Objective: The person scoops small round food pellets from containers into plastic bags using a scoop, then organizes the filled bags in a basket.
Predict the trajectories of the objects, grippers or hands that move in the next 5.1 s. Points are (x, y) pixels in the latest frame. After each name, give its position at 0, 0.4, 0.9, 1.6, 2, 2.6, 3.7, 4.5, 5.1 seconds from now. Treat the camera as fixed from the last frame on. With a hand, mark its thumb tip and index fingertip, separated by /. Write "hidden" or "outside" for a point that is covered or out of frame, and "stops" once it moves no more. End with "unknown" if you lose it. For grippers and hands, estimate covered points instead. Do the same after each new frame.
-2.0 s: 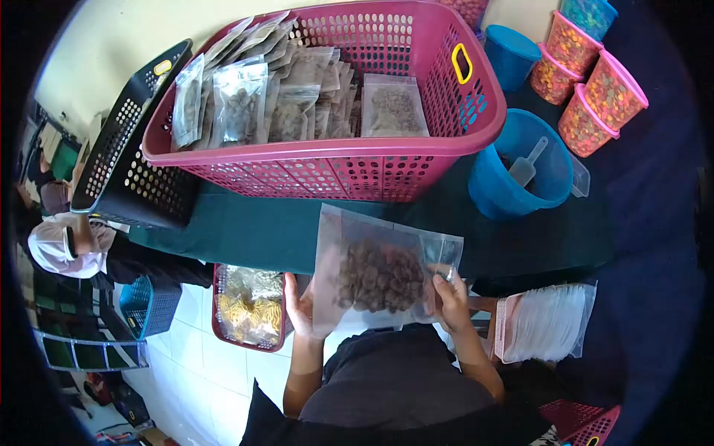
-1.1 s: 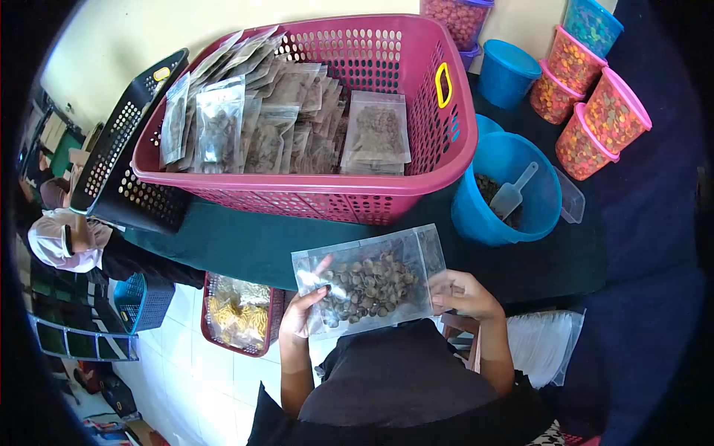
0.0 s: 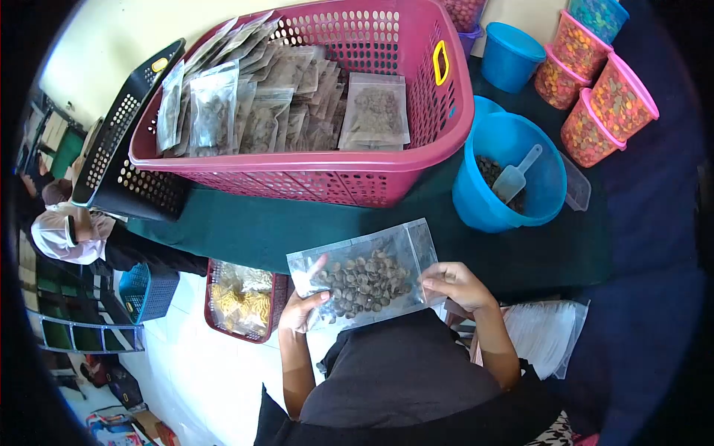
clear zip bag of brown pellets: (365, 278) (341, 289) (344, 296) (380, 286) (391, 282) (382, 288) (366, 301) (398, 276) (382, 271)
left hand: (329, 299)/(322, 260) (308, 303)/(305, 265) (310, 305)/(310, 268) (345, 296)/(344, 262) (358, 294)/(357, 258) (350, 298)/(351, 266) (334, 305)/(340, 274) (365, 287)/(363, 258) (352, 287)/(348, 255)
right hand: (424, 284)/(422, 283) (396, 299)/(395, 297) (394, 300)/(394, 298) (430, 278)/(427, 276) (440, 261)/(437, 260) (430, 260)/(427, 260) (417, 269)/(417, 274) (442, 264)/(440, 264) (431, 283)/(430, 277)

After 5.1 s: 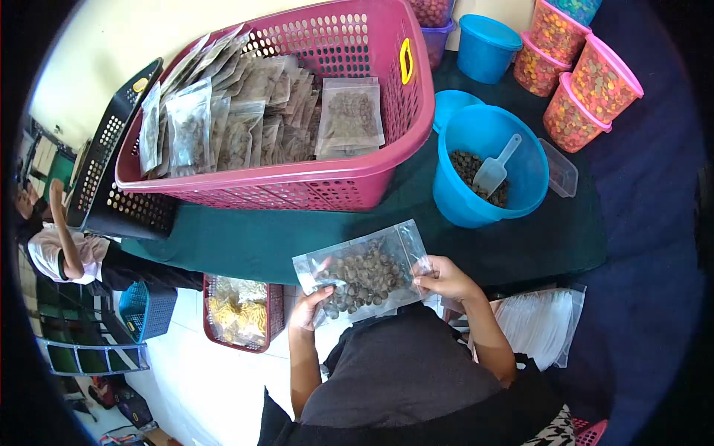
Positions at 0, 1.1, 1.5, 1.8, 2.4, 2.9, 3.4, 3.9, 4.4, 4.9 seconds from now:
clear zip bag of brown pellets: (364, 274) (380, 285) (342, 281) (354, 277) (369, 276) (364, 290) (349, 310) (353, 290) (413, 296) (304, 262)
left hand: (335, 292)/(330, 261) (320, 306)/(337, 290) (307, 294)/(302, 274) (320, 286)/(317, 271) (341, 287)/(334, 272) (337, 303)/(330, 287) (319, 317)/(317, 301) (321, 314)/(320, 298) (327, 330)/(343, 299) (283, 330)/(271, 310)
right hand: (414, 283)/(413, 277) (379, 312)/(382, 290) (401, 311)/(396, 299) (408, 299)/(406, 294) (417, 280)/(414, 272) (408, 275)/(408, 268) (397, 273)/(389, 263) (359, 328)/(364, 290) (417, 321)/(421, 290) (344, 403)/(372, 341)

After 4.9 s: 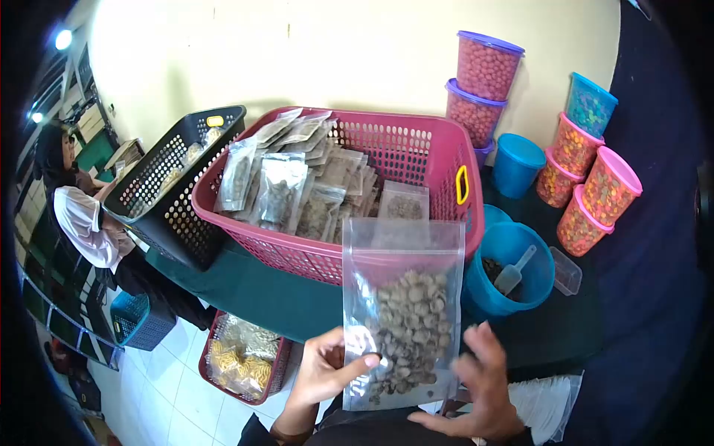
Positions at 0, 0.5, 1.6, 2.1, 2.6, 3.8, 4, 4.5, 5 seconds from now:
clear zip bag of brown pellets: (403, 314) (348, 146) (392, 196) (412, 206) stops
empty clear zip bag: hidden hidden hidden hidden hidden (503, 412) (503, 412) (517, 426) (480, 437)
left hand: (376, 360)/(372, 344) (229, 242)/(235, 222) (236, 227)/(238, 226) (245, 244)/(249, 243) (439, 384)/(443, 384) (496, 405)/(494, 404) (499, 405)/(496, 402) (515, 390)/(509, 399) (515, 409)/(532, 429)
right hand: (421, 406)/(459, 349) (378, 172)/(355, 150) (395, 228)/(395, 207) (464, 317)/(484, 279) unknown

